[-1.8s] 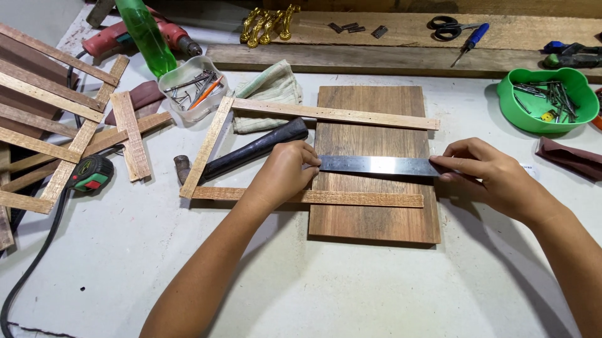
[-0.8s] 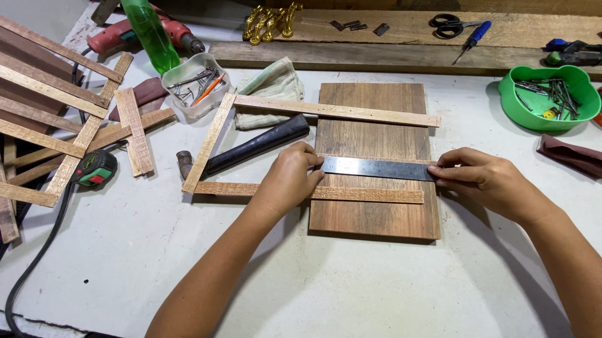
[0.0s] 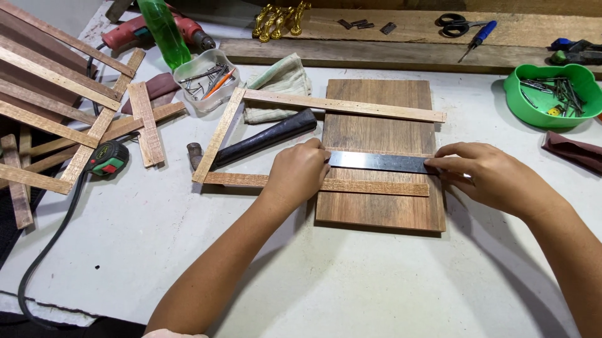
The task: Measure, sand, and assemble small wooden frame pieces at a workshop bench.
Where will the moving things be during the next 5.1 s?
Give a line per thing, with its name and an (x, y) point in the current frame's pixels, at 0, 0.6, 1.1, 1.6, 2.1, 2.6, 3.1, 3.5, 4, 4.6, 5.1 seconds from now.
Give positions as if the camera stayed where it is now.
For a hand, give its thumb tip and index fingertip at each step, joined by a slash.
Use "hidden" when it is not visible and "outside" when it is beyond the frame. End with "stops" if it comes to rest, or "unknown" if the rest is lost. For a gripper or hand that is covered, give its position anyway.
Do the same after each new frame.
orange pencil: (217, 84) (217, 84) (217, 84) (215, 69) (213, 64) (298, 90) (412, 124) (432, 120) (423, 123) (420, 126) (449, 124)
left hand: (325, 166)/(325, 159) (300, 170)/(295, 157) (207, 107)/(202, 97) (213, 76)/(210, 74) (212, 73)/(210, 73) (278, 89)/(273, 85) (385, 139)/(381, 108) (377, 149)/(375, 149) (368, 145)/(369, 138) (368, 149)/(376, 146) (370, 163)/(370, 146)
right hand: (440, 179)/(426, 158) (386, 164)/(379, 154) (226, 97)/(219, 92) (220, 70)/(217, 64) (219, 64)/(217, 62) (283, 93)/(281, 84) (401, 148)/(404, 141) (406, 138)/(404, 136) (399, 139)/(396, 136) (394, 142)/(394, 140) (429, 128)/(422, 135)

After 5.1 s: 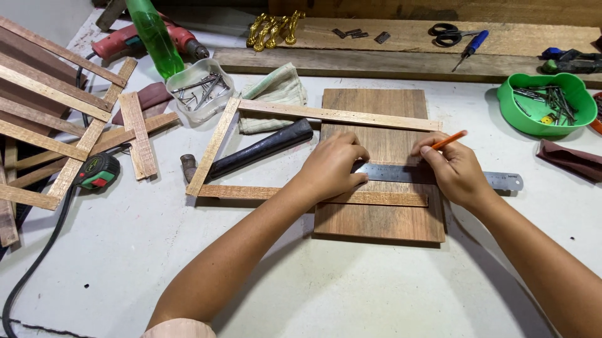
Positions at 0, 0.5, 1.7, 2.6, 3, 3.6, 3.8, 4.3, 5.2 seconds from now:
steel ruler: (416, 175) (414, 170) (368, 170) (372, 169) (370, 173) (371, 172) (373, 174) stops
orange pencil: (444, 143) (429, 177) (408, 144) (403, 158) (400, 160) (429, 149) (422, 143) (414, 150) (436, 132)
left hand: (367, 181)/(366, 163) (367, 174)/(365, 167) (365, 171)/(371, 143) (372, 187)/(378, 157) (370, 187)/(380, 159) (371, 190)/(379, 161) (373, 191)/(381, 161) stops
right hand: (425, 147)/(417, 153) (440, 187)/(440, 176) (398, 159)/(393, 161) (395, 175)/(388, 163) (393, 177)/(386, 163) (415, 137)/(390, 163) (411, 131)/(401, 159) (393, 148)/(396, 163) (419, 134)/(420, 161)

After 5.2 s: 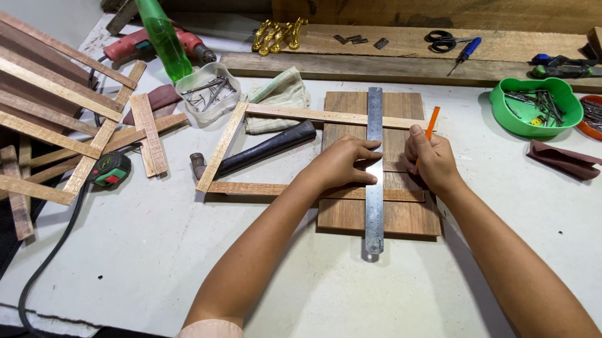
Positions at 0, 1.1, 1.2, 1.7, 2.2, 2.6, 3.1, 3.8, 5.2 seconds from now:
steel ruler: (374, 169) (370, 162) (370, 162) (370, 162) (370, 162) (364, 166) (388, 168) (367, 63) (353, 52)
orange pencil: (431, 127) (216, 84) (215, 83) (215, 88) stops
left hand: (374, 186)/(384, 155) (207, 88)/(215, 85) (203, 87)/(213, 86) (208, 93)/(216, 92) (315, 135)/(320, 132) (359, 159)/(363, 156) (374, 154)/(391, 145) (342, 74)/(353, 52) (337, 65)/(339, 51)
right hand: (415, 129)/(416, 155) (220, 84)/(223, 81) (220, 84)/(221, 81) (218, 84)/(217, 76) (325, 130)/(334, 122) (353, 183)/(377, 160) (388, 184)/(403, 163) (385, 76)/(383, 55) (371, 65)/(364, 54)

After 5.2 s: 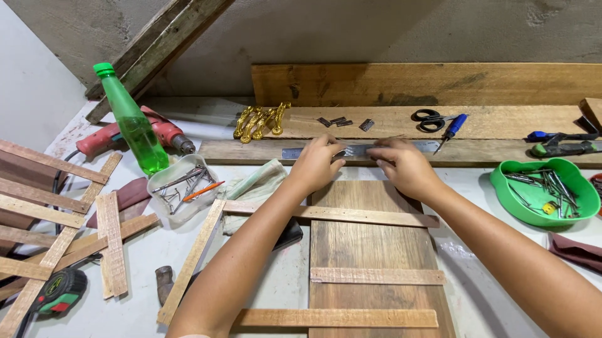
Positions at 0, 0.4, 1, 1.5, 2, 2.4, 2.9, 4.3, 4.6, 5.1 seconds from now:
short wooden strip: (377, 276) (377, 276) (410, 281) (437, 285) (445, 280) (445, 271) (451, 287) (414, 271) (411, 276) (414, 284)
three-sided wooden frame: (309, 212) (309, 212) (309, 212) (309, 212) (304, 210) (302, 206) (304, 208) (267, 216) stops
left hand: (342, 162)/(344, 147) (367, 231)/(371, 211) (388, 285)/(392, 275) (410, 249)/(435, 240) (394, 223)/(401, 215) (381, 219)/(392, 211) (419, 229)/(429, 208) (374, 221)/(383, 207) (372, 219)/(380, 208) (390, 223)/(390, 209)
right hand: (380, 162)/(371, 151) (395, 235)/(383, 220) (443, 321)/(439, 294) (456, 314)/(450, 300) (460, 325)/(460, 310) (462, 309)/(455, 289) (455, 306)/(454, 284) (407, 241)/(407, 217) (401, 245)/(401, 217) (395, 255)/(407, 222)

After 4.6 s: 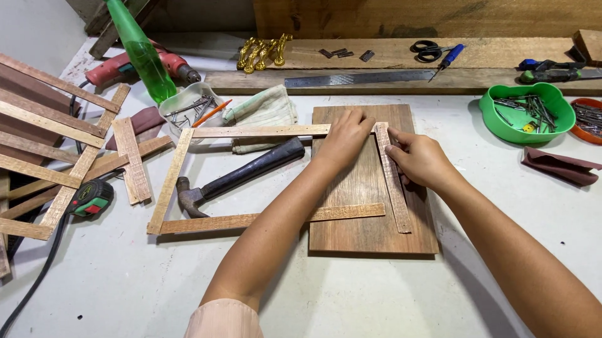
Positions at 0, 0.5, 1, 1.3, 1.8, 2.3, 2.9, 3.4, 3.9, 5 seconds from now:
black-handled claw hammer: (245, 173) (245, 173) (245, 173) (245, 173) (245, 173) (237, 175) (243, 167) (393, 151) (497, 199) (557, 220)
left hand: (362, 132)/(370, 122) (378, 135)/(379, 124) (378, 134)/(380, 123) (375, 139)/(375, 116) (299, 149)/(300, 128) (211, 167)/(216, 150) (216, 164)/(221, 159) (361, 141)/(358, 132) (470, 200)/(466, 180) (588, 118)/(585, 117)
right hand: (385, 150)/(387, 130) (379, 155)/(391, 131) (382, 151)/(388, 128) (378, 154)/(386, 131) (320, 147)/(321, 129) (223, 189)/(213, 175) (236, 185)/(226, 165) (380, 168)/(385, 146) (484, 207)/(494, 189) outside

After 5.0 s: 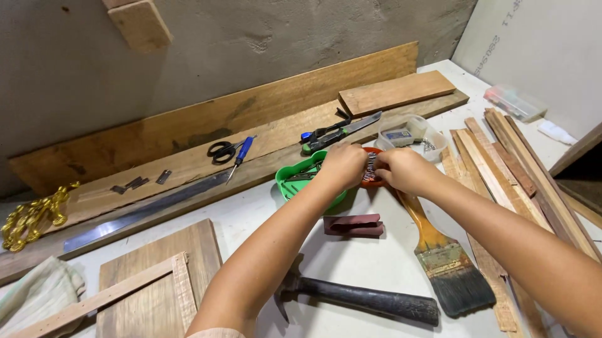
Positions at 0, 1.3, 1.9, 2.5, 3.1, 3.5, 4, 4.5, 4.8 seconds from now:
small nail: hidden hidden (364, 164) (242, 229) (179, 247) (185, 248) stops
left hand: (360, 167)/(359, 166) (364, 162)/(365, 164) (363, 173)/(366, 160) (239, 231)/(238, 225) (179, 255)/(177, 239) (187, 252)/(188, 241) stops
right hand: (378, 173)/(378, 167) (380, 169)/(379, 163) (368, 169)/(371, 162) (243, 235)/(243, 219) (179, 252)/(182, 246) (184, 250)/(185, 245) (175, 253)/(173, 243) (182, 252)/(183, 245) (183, 254)/(183, 248)

